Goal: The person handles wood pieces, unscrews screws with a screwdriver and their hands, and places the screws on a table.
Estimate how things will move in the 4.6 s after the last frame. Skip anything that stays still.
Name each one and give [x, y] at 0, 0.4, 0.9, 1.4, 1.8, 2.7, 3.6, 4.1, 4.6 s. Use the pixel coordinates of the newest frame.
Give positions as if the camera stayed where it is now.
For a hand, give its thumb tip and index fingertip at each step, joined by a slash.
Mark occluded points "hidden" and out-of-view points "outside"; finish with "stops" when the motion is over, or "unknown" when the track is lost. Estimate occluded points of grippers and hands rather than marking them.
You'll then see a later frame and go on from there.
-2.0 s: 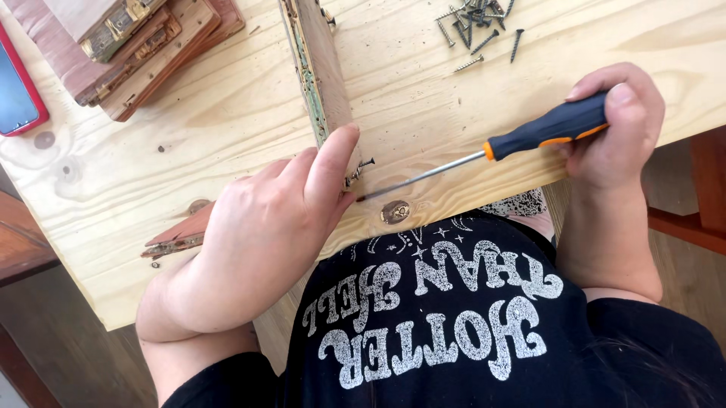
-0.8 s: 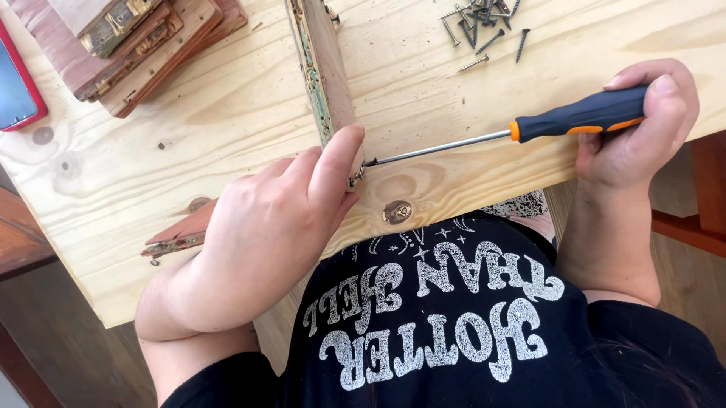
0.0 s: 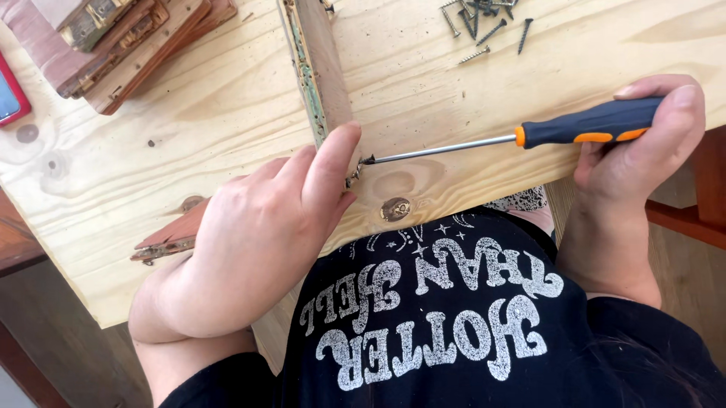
navy and orange screwdriver: [531, 135] [526, 131] [526, 134] [526, 126] [526, 122] [522, 120] [528, 117] stops
right hand: [691, 95]/[630, 102] [676, 89]/[623, 100] [676, 92]/[626, 101] [678, 75]/[622, 86] [709, 69]/[597, 78] [658, 65]/[598, 72] [652, 94]/[634, 47] [650, 104]/[636, 46] [660, 92]/[623, 55]

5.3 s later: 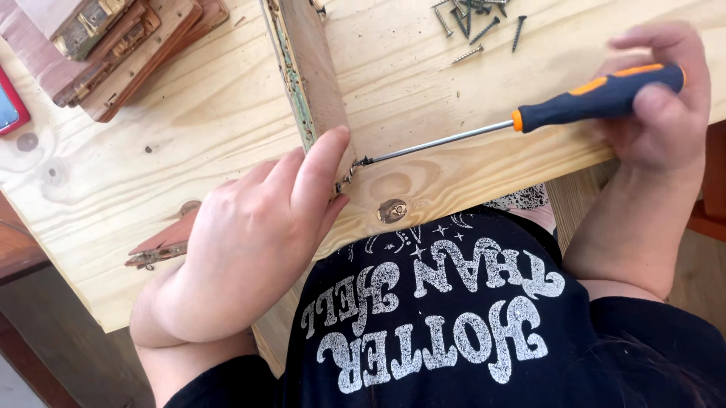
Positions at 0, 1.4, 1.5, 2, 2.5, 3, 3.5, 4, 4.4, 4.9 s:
navy and orange screwdriver: [529, 118] [538, 117] [538, 116] [562, 117] [553, 153] [548, 150] [544, 143] [545, 128] [548, 129] [550, 124]
plywood panel with screws and green-stained edge: [311, 83] [310, 82] [306, 87] [305, 95] [310, 93] [310, 94] [310, 95] [309, 98] stops
left hand: [336, 193]/[333, 136] [330, 189]/[333, 140] [325, 187]/[333, 143] [321, 182]/[332, 140] [323, 177]/[334, 135] [327, 178]/[334, 132] stops
right hand: [646, 91]/[624, 43] [708, 81]/[612, 66] [663, 97]/[638, 49] [702, 64]/[637, 80] [688, 129]/[628, 128] [682, 125]/[623, 125] [667, 113]/[626, 95] [689, 98]/[619, 88] [706, 127]/[630, 74] [685, 123]/[644, 67]

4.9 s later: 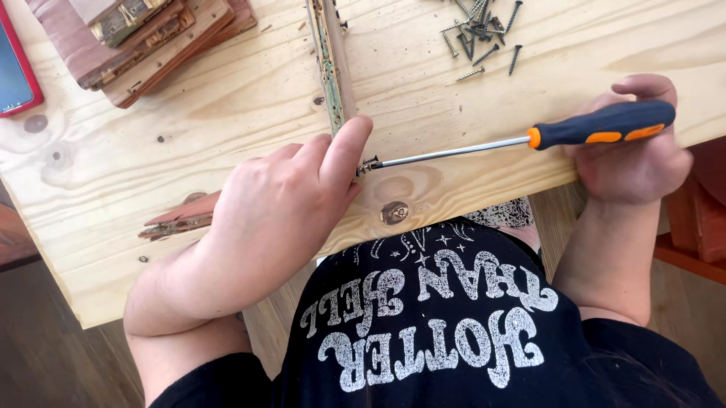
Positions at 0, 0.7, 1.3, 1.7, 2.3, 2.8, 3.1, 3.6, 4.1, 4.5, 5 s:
navy and orange screwdriver: [544, 136] [548, 138] [556, 150] [553, 152] [554, 156] [553, 151] [548, 154] [549, 141] [550, 139] stops
right hand: [661, 136]/[625, 89] [671, 136]/[625, 76] [665, 138]/[620, 128] [666, 140]/[619, 128] [687, 146]/[620, 132] [670, 149]/[636, 118] [672, 143]/[634, 107] [679, 118]/[617, 109] [677, 122]/[615, 106] [710, 141]/[621, 85] [707, 151]/[628, 95]

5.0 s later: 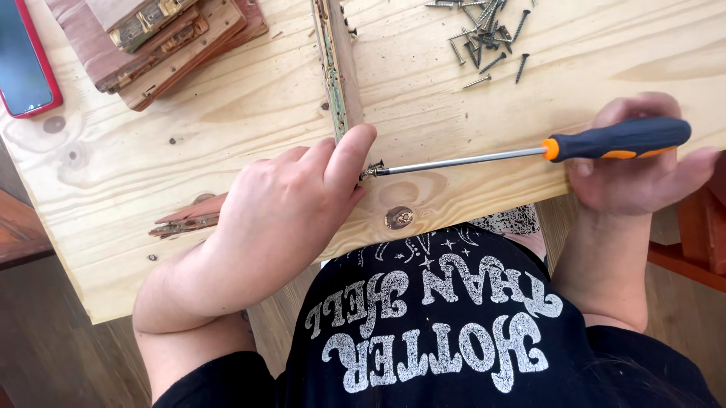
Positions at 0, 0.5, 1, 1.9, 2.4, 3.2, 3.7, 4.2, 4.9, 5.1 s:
navy and orange screwdriver: [561, 147] [564, 142] [565, 154] [581, 156] [560, 165] [579, 150] [566, 136] [557, 140] [595, 117] [553, 101]
left hand: [346, 178]/[357, 136] [347, 176]/[358, 135] [344, 174]/[357, 134] [343, 168]/[358, 134] [335, 166]/[358, 133] [331, 169]/[358, 133] [324, 171]/[351, 140] [329, 172]/[353, 141] [337, 175]/[358, 135] [339, 167]/[355, 138]
right hand: [715, 161]/[636, 103] [675, 141]/[649, 86] [665, 153]/[651, 106] [702, 161]/[647, 137] [680, 163]/[625, 141] outside/[671, 89] [723, 114]/[633, 102] [697, 121]/[624, 99] outside/[659, 102] [641, 137]/[640, 108]

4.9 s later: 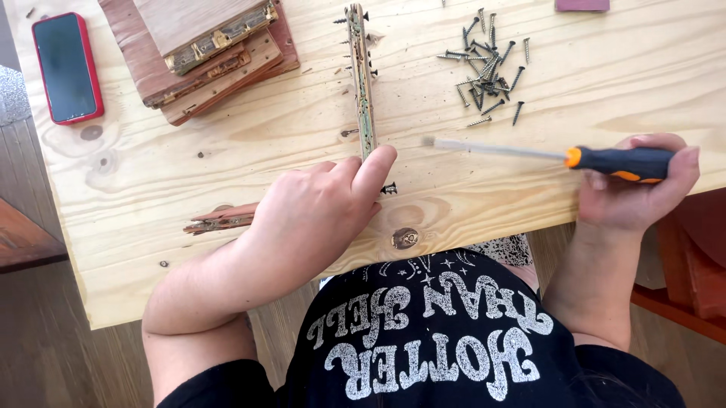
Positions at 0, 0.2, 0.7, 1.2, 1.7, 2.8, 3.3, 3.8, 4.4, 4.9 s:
navy and orange screwdriver: [582, 159] [545, 142] [472, 149] [420, 105] stops
plywood panel with screws and green-stained edge: [365, 113] [365, 111] [369, 111] [366, 106] [366, 104] [357, 105] [349, 106] [349, 106] [347, 111] [346, 113]
reddish plywood panel: [235, 216] [235, 217] [240, 214] [247, 212] [247, 212] [244, 209] [241, 209] [240, 210] [243, 206] [246, 204]
dark metal screw: hidden hidden hidden hidden hidden hidden [399, 172] [435, 62] stops
dark metal screw: [391, 182] [391, 182] [391, 182] [391, 182] [391, 182] [391, 182] [391, 182] [391, 176] [401, 161] hidden
left hand: [357, 190]/[379, 156] [360, 183]/[377, 158] [360, 183]/[380, 154] [353, 178]/[373, 158] [352, 180]/[375, 156] [345, 176]/[367, 162] [351, 171]/[362, 169] [358, 180]/[363, 167] [361, 187]/[362, 173] [366, 185]/[362, 169]
right hand: [697, 156]/[635, 148] [621, 175]/[620, 152] [483, 182]/[486, 152] [406, 183]/[408, 176] [427, 157]/[423, 134] [448, 107]/[456, 80] [410, 166]/[416, 165] [403, 175]/[403, 174] [418, 156]/[417, 152] [393, 182]/[387, 173]

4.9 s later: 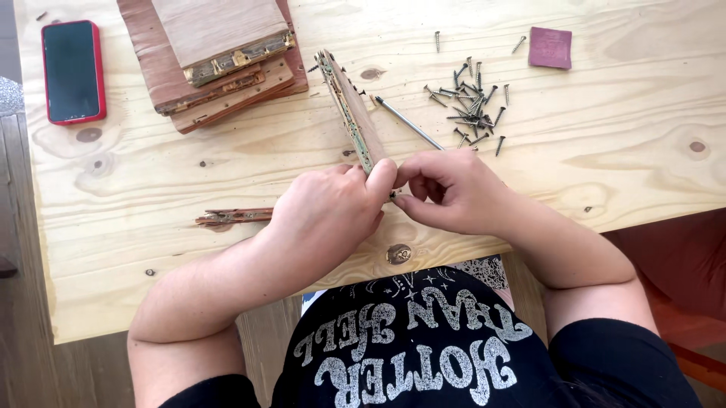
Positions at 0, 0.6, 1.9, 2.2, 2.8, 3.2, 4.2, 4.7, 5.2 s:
plywood panel with screws and green-stained edge: [357, 136] [360, 133] [376, 127] [379, 120] [376, 127] [370, 130] [400, 145] stops
reddish plywood panel: [250, 215] [250, 212] [216, 2] stops
dark metal screw: [394, 196] [400, 194] [413, 182] [415, 176] [406, 189] hidden hidden hidden hidden
left hand: [370, 202]/[369, 187] [367, 216]/[383, 165] [349, 116]/[352, 62] [410, 185]/[393, 130] [405, 158]/[389, 145] [399, 156]/[378, 154] [440, 246]/[394, 221] [440, 240]/[397, 223] [444, 239]/[399, 225]
right hand: [399, 200]/[394, 191] [404, 190]/[403, 190] [420, 181]/[420, 174] [419, 181]/[423, 176] [417, 182]/[420, 187] [476, 97]/[500, 55] [419, 132]/[419, 122] [381, 132]/[385, 130] [392, 135]/[391, 126]

